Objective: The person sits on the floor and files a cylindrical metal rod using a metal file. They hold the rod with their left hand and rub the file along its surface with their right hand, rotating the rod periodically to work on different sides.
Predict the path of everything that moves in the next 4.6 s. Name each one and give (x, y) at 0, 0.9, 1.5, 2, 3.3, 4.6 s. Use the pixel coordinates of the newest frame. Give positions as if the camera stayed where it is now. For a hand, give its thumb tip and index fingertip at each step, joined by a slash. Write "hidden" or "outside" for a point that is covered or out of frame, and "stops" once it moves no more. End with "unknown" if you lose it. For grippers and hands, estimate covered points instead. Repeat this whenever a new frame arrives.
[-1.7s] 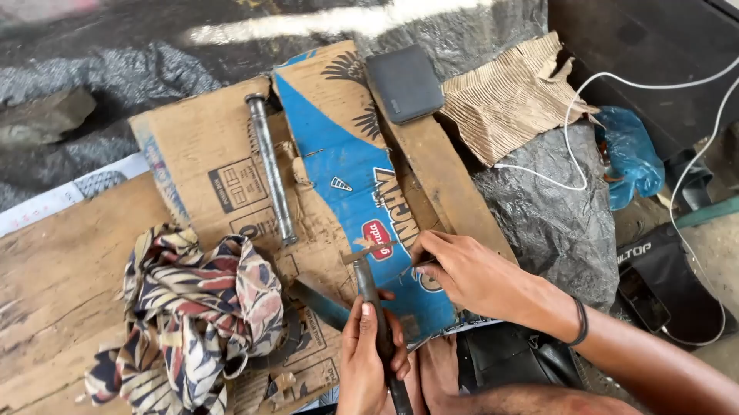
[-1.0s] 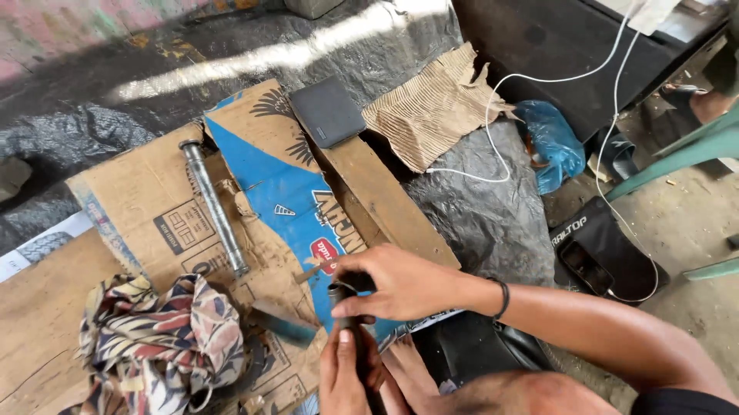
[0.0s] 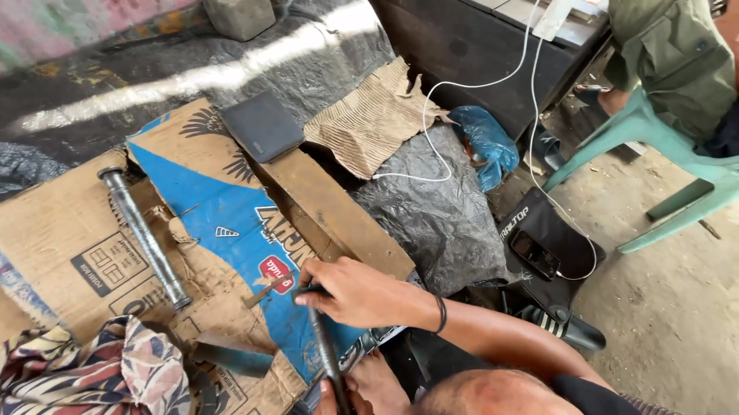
folded abrasive sandpaper strip: (314, 289) (305, 292) (306, 302) (331, 324) (319, 277) (336, 256)
left hand: (350, 378)/(338, 391) (308, 360)/(345, 383) (313, 359)/(346, 388) (317, 357)/(348, 386) (320, 362)/(361, 373) (330, 363)/(363, 379)
right hand: (300, 302)/(305, 296) (292, 310)/(315, 301) (296, 324)/(318, 314) (308, 334)/(330, 325) (293, 284)/(318, 279) (343, 222)/(323, 271)

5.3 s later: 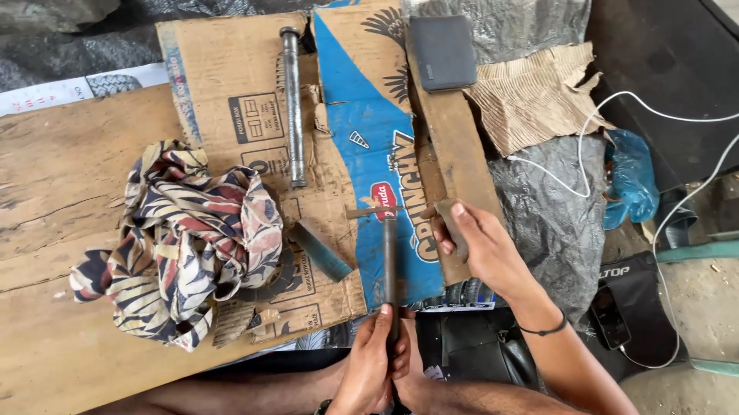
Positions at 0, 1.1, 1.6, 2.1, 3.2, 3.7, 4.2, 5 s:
dark cylindrical metal rod: (391, 290) (384, 300) (379, 309) (374, 316) (390, 326) (382, 331) (389, 360) (394, 351)
folded abrasive sandpaper strip: (451, 227) (421, 247) (440, 266) (426, 267) (410, 263) (409, 268) hidden hidden
left hand: (387, 303)/(416, 318) (378, 317)/(393, 342) unknown
right hand: (452, 208)/(430, 229) (395, 247)/(409, 255) (419, 263)/(420, 287) (400, 272)/(391, 282) (403, 270)/(388, 295) (391, 277)/(384, 296) (414, 310)/(388, 317) (410, 298)/(390, 311)

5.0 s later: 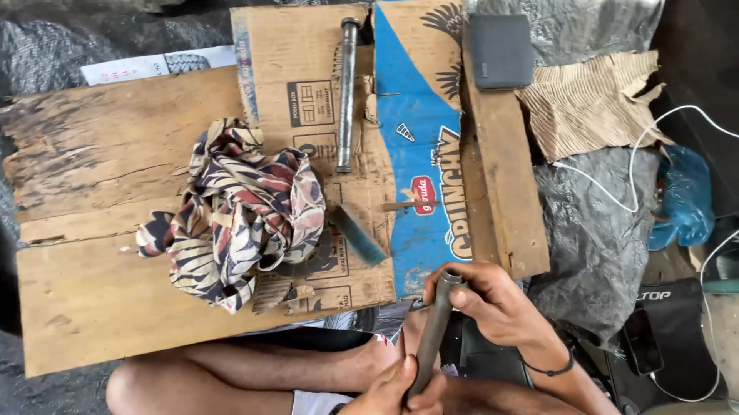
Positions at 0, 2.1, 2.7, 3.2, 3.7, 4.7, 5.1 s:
dark cylindrical metal rod: (430, 340) (428, 296) (427, 327) (423, 304) (421, 290) (436, 320) (444, 326)
folded abrasive sandpaper strip: hidden hidden hidden hidden (463, 247) (476, 264) (473, 256)
left hand: (416, 352)/(426, 396) (413, 309)/(413, 318) (421, 338)/(409, 335) (403, 313)/(399, 307) (422, 304)/(410, 305) (418, 314)/(417, 363) (423, 319)/(422, 371)
right hand: (455, 290)/(429, 302) (456, 244)/(459, 276) (466, 295)/(438, 297) (449, 269)/(435, 272) (439, 247)/(438, 264) (474, 286)/(442, 285) (487, 285)/(432, 284)

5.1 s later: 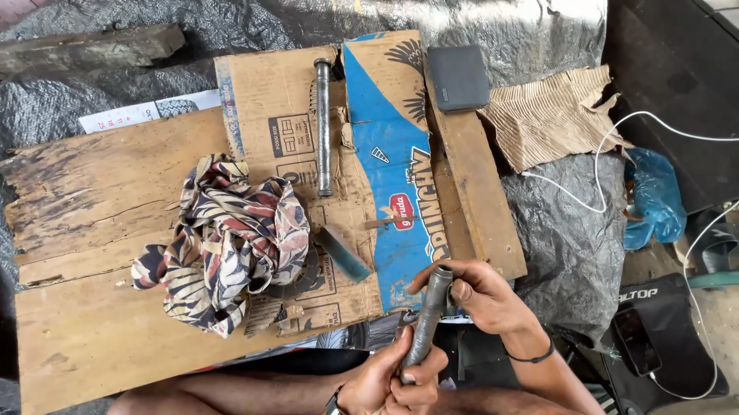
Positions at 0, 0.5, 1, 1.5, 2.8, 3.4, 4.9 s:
dark cylindrical metal rod: (424, 330) (411, 285) (399, 287) (403, 283) (416, 320) (428, 333) (422, 330)
left hand: (406, 325)/(408, 376) (412, 297)/(419, 313) (394, 280)/(411, 311) (412, 295)/(397, 301) (406, 311)/(417, 349) (409, 327)/(415, 376) (413, 320)/(419, 369)
right hand: (455, 285)/(411, 291) (430, 257)/(405, 253) (438, 253)/(431, 263) (414, 262)/(405, 272) (432, 292)/(412, 292) (453, 307)/(420, 317) (445, 298)/(419, 304)

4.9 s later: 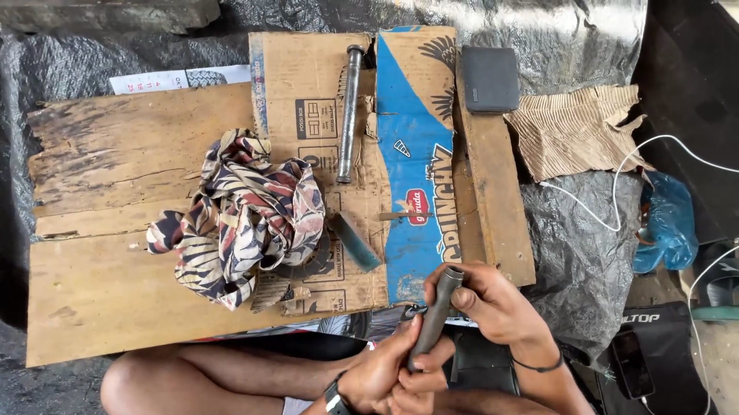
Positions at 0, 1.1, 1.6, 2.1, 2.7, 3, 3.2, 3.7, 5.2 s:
dark cylindrical metal rod: (431, 326) (433, 305) (425, 287) (428, 323) (427, 319) (431, 325) (417, 329) (419, 319) (412, 299)
folded abrasive sandpaper strip: hidden (458, 260) hidden hidden hidden hidden (459, 278) (480, 269) (487, 231)
left hand: (421, 316)/(421, 365) (428, 306)/(428, 334) (431, 299)/(426, 302) (423, 308)/(424, 349) (424, 308)/(424, 347) (423, 310)/(425, 347) (406, 317)/(400, 368) (413, 297)/(418, 346) (410, 298)/(425, 328)
right hand: (460, 296)/(430, 301) (446, 263)/(437, 283) (435, 257)/(438, 278) (443, 285)/(424, 293) (438, 291)/(422, 296) (442, 293)/(426, 304) (464, 279)/(444, 288) (437, 294)/(433, 254) (477, 247)/(465, 232)

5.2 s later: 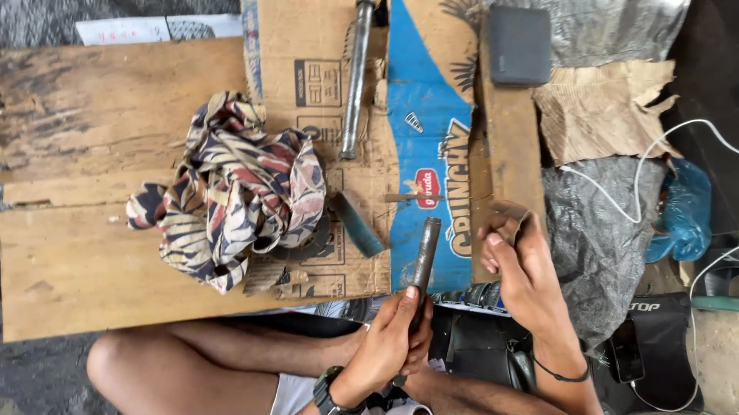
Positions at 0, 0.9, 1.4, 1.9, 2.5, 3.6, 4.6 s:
dark cylindrical metal rod: (418, 285) (407, 295) (407, 292) (407, 291) (404, 293) (404, 294) (398, 302)
folded abrasive sandpaper strip: (506, 217) (449, 249) (444, 252) (445, 248) (443, 247) stops
left hand: (416, 284)/(430, 315) (405, 295)/(414, 326) (407, 295)/(413, 325) (405, 295)/(411, 327) (403, 294)/(408, 328) (400, 287)/(408, 322) (394, 283)/(403, 318)
right hand: (494, 234)/(480, 216) (436, 243)/(448, 254) (419, 249)/(438, 258) (418, 248)/(441, 252) (415, 244)/(438, 251) stops

